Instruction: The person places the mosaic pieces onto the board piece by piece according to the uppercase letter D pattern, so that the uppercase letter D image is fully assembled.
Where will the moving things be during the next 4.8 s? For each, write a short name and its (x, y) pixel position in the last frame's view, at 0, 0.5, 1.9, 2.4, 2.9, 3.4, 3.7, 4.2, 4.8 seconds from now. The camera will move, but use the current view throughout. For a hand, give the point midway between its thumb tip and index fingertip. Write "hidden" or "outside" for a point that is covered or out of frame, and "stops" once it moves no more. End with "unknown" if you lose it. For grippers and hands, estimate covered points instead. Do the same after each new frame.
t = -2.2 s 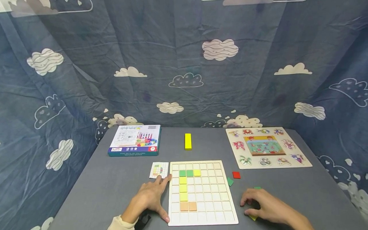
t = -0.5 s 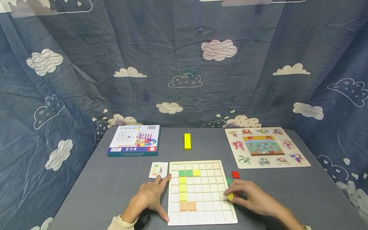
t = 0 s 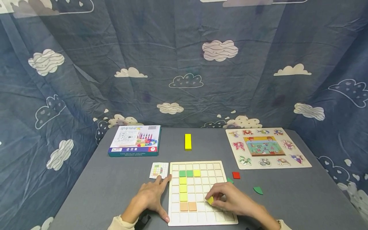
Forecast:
yellow quarter-circle mosaic piece: (210, 201) (204, 206) stops
right hand: (213, 201) (207, 205) (205, 205) (204, 206) (204, 205) (209, 200) (214, 196) (224, 187) (233, 184)

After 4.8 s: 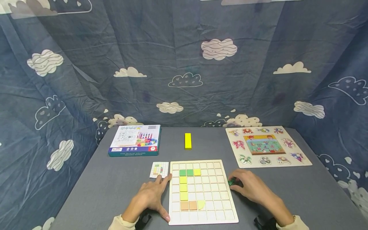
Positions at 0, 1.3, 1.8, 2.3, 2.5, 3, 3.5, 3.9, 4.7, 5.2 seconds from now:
green quarter-circle mosaic piece: (231, 183) (230, 184) (229, 181) (224, 178) (220, 180) (217, 185) (211, 193) (208, 196) stops
right hand: (234, 183) (235, 184) (231, 178) (226, 177) (223, 179) (219, 186) (213, 194) (211, 197) (211, 195) (211, 193)

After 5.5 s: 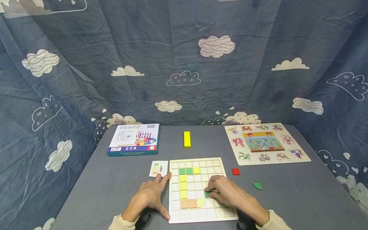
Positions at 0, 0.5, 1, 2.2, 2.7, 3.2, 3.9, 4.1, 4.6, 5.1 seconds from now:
red square mosaic piece: hidden hidden hidden (236, 173) (236, 173) (232, 173) (220, 175) (216, 175) (209, 183) (208, 186)
right hand: (211, 192) (211, 192) (211, 191) (238, 173) (239, 172) (235, 172) (224, 175) (220, 176) (214, 183) (211, 186)

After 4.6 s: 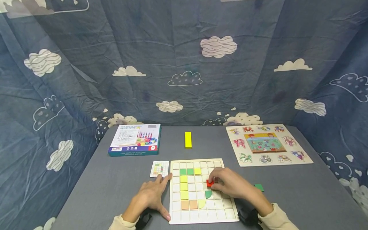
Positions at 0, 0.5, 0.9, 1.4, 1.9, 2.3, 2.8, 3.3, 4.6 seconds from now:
right hand: (215, 184) (212, 187) (213, 189) (212, 188) (212, 189) (212, 186) (226, 182) (247, 186) (258, 187)

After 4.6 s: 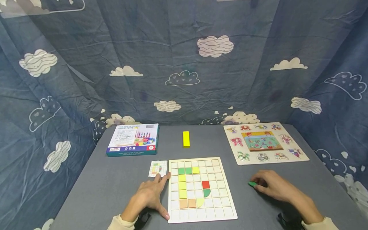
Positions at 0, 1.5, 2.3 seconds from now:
green quarter-circle mosaic piece: (253, 185) (213, 172) (203, 176)
right hand: (256, 185) (217, 170) (207, 173)

